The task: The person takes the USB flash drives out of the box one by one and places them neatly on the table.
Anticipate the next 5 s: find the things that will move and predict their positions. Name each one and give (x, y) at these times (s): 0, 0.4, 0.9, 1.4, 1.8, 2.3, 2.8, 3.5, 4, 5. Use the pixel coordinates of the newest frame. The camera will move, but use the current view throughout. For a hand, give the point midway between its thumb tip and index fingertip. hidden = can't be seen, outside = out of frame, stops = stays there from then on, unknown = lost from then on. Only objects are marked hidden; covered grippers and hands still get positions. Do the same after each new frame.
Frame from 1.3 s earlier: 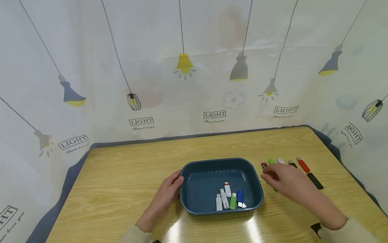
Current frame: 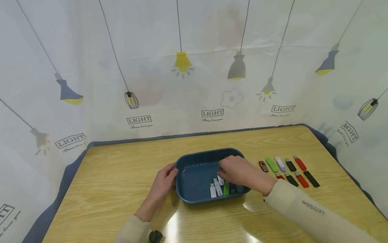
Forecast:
white USB drive with red trim: (221, 180) (220, 177) (219, 174) (219, 172) (222, 170) (238, 169) (259, 173) (277, 193) (280, 201) (282, 202)
right hand: (220, 173) (218, 175) (219, 175) (218, 171) (218, 168) (234, 168) (254, 173) (270, 187) (274, 194) (278, 180)

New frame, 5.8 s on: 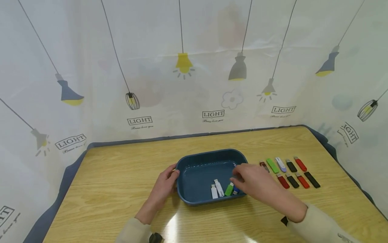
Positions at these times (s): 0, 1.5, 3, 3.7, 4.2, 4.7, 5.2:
white and lavender USB drive: (219, 188) (218, 185) (218, 178) (235, 174) (254, 175) (270, 178) (286, 187)
right hand: (231, 177) (218, 183) (216, 176) (231, 172) (249, 174) (265, 177) (280, 183)

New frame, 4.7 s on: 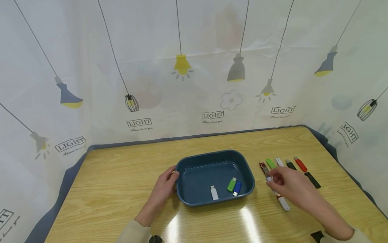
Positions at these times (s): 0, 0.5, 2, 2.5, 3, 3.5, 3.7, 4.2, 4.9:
white and lavender USB drive: (270, 179) (286, 188) (294, 200) stops
right hand: (264, 178) (280, 184) (287, 193) (282, 177) (245, 173) (215, 179) (213, 184) stops

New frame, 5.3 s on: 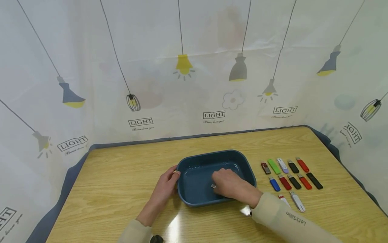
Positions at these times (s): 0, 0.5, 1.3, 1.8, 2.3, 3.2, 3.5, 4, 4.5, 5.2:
plain white USB drive: (214, 186) (215, 183) (227, 178) (245, 178) (267, 179) (304, 193) (309, 201) (310, 202) hidden hidden
right hand: (217, 184) (217, 183) (223, 176) (240, 177) (262, 179) (294, 189) (300, 195) (300, 195) unknown

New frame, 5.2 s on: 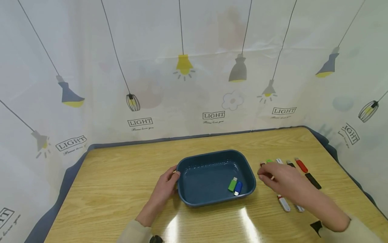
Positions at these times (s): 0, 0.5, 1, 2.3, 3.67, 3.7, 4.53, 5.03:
green USB drive: (233, 185) (233, 185) (231, 187) (224, 182) (266, 179) (268, 180) (317, 194) (318, 199)
right hand: (256, 176) (232, 178) (229, 181) (224, 178) (260, 179) (262, 179) (307, 192) (310, 195)

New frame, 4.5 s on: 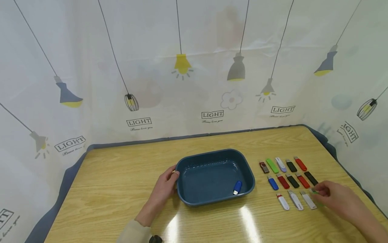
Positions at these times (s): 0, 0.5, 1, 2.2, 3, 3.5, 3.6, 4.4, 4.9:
green USB drive: (316, 192) (317, 197) (320, 202) hidden hidden hidden hidden hidden hidden
blue USB drive: (238, 187) (238, 187) (238, 187) (238, 187) (237, 187) (237, 187) (237, 187) (237, 180) (250, 177)
right hand: (306, 191) (309, 194) (302, 184) (231, 181) (230, 185) (228, 183) (229, 183) (230, 180) (242, 176)

